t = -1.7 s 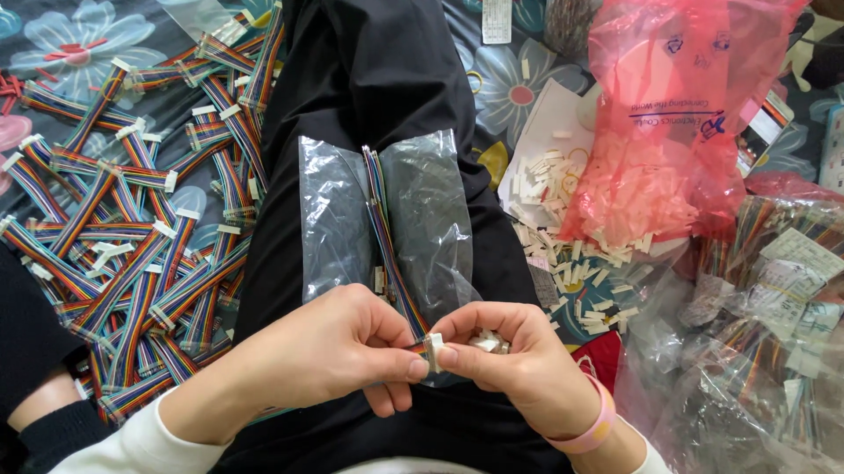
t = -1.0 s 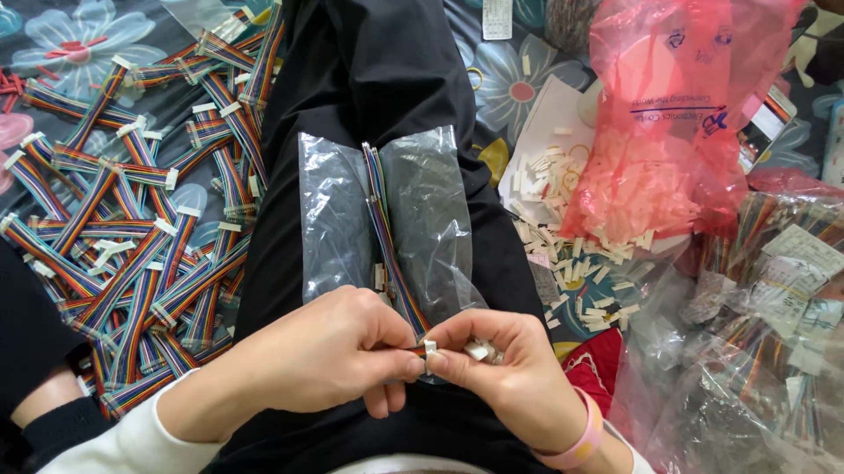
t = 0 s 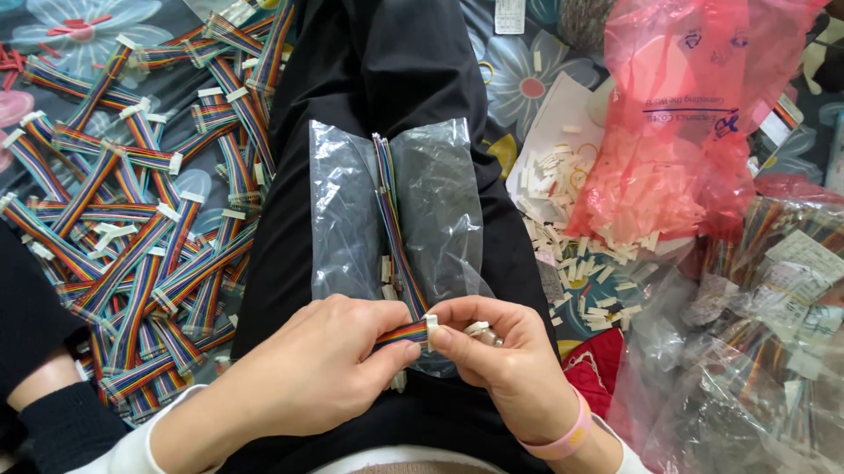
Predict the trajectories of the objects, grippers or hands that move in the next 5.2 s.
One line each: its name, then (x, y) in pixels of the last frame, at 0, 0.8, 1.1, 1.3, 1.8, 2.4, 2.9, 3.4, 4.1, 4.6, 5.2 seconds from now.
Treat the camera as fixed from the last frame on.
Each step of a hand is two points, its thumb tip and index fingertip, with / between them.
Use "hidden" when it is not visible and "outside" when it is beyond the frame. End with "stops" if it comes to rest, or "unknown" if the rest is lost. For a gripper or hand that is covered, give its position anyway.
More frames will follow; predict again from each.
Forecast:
rainbow ribbon cable: (396, 337) (193, 249) stops
rainbow ribbon cable: (398, 250) (402, 278) (429, 255) (415, 267) (397, 289) (381, 392) (368, 384) (364, 388) (363, 381) (364, 373) (361, 394)
white plastic connector: (431, 325) (222, 193) stops
white plastic connector: hidden hidden hidden hidden hidden hidden hidden hidden hidden (488, 342) (470, 329)
handful of white connectors: (483, 332) (475, 345) (480, 356) (478, 358) (469, 379) (482, 372) (495, 364) (489, 365) (489, 366) (491, 366) (486, 372)
left hand: (408, 354)/(385, 364) (423, 328)/(449, 324) (432, 347)/(451, 335) (444, 346)/(469, 330) (396, 263)/(422, 278) (432, 337)/(442, 356) (433, 328)/(442, 343) (430, 334)/(444, 344) (424, 327)/(438, 335) (422, 326)/(437, 334) (423, 357)/(436, 368)
right hand: (440, 342)/(432, 324) (457, 348)/(462, 368) (451, 357)/(441, 374) (444, 361)/(435, 377) (430, 385)/(408, 391) (448, 303)/(430, 306) (459, 301)/(435, 311) (458, 298)/(443, 318) (466, 302)/(435, 299) (478, 292)/(443, 304) (445, 326)/(429, 317)

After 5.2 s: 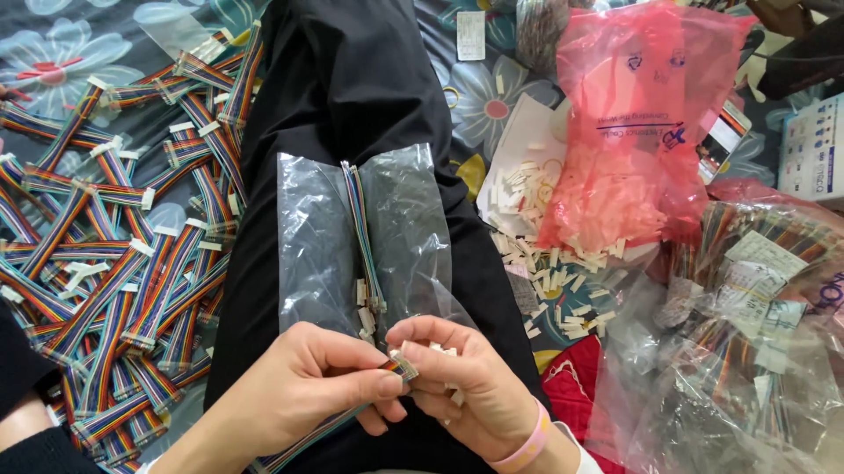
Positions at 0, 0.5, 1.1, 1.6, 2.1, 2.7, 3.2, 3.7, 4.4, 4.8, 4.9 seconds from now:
rainbow ribbon cable: (330, 425) (295, 438) (286, 438) (281, 439) (286, 441) (373, 383) (363, 366) (371, 379) (147, 280) stops
rainbow ribbon cable: hidden hidden hidden hidden hidden hidden (358, 240) (358, 240) (389, 265) (430, 300) (446, 302)
rainbow ribbon cable: (361, 237) (361, 237) (361, 237) (361, 237) (361, 237) (361, 237) (361, 237) (361, 237) (361, 237) (386, 298) (391, 321)
white plastic connector: (438, 350) (415, 376) (406, 396) (397, 388) (390, 386) (393, 380) (400, 353) (391, 375) (154, 221) stops
handful of white connectors: (455, 392) (482, 396) (469, 389) (461, 368) (453, 375) (453, 377) (458, 361) (451, 371) hidden hidden hidden
left hand: (392, 383)/(406, 393) (388, 410)/(393, 427) (384, 421)/(386, 437) (379, 411)/(379, 427) (379, 407)/(379, 426) (373, 403)/(362, 430) (379, 375)/(364, 399) (374, 388)/(373, 420) (351, 339)/(356, 333) (409, 363)/(395, 396) (403, 394)/(386, 420)
right hand: (413, 350)/(397, 342) (437, 378)/(423, 374) (432, 397)/(414, 386) (416, 388)/(404, 385) (405, 395)/(393, 386) (403, 390)/(394, 381) (413, 365)/(406, 354) (403, 384)/(394, 374) (422, 312)/(412, 328) (479, 362)/(470, 372) (489, 365)/(484, 374)

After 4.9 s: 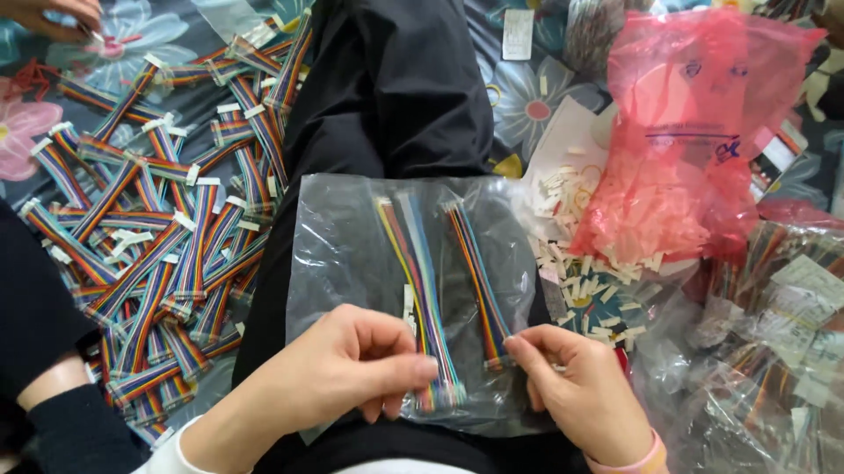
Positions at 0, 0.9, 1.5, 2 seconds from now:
rainbow ribbon cable: (476, 284) (424, 289) (393, 336) (387, 401)
rainbow ribbon cable: (422, 296) (389, 263) stops
left hand: (429, 370)/(410, 394) (443, 338)/(467, 333) (413, 273)/(434, 280) (456, 344)/(455, 377)
right hand: (514, 352)/(507, 361) (451, 395)/(447, 409) (464, 394)/(440, 396) (463, 322)/(452, 306)

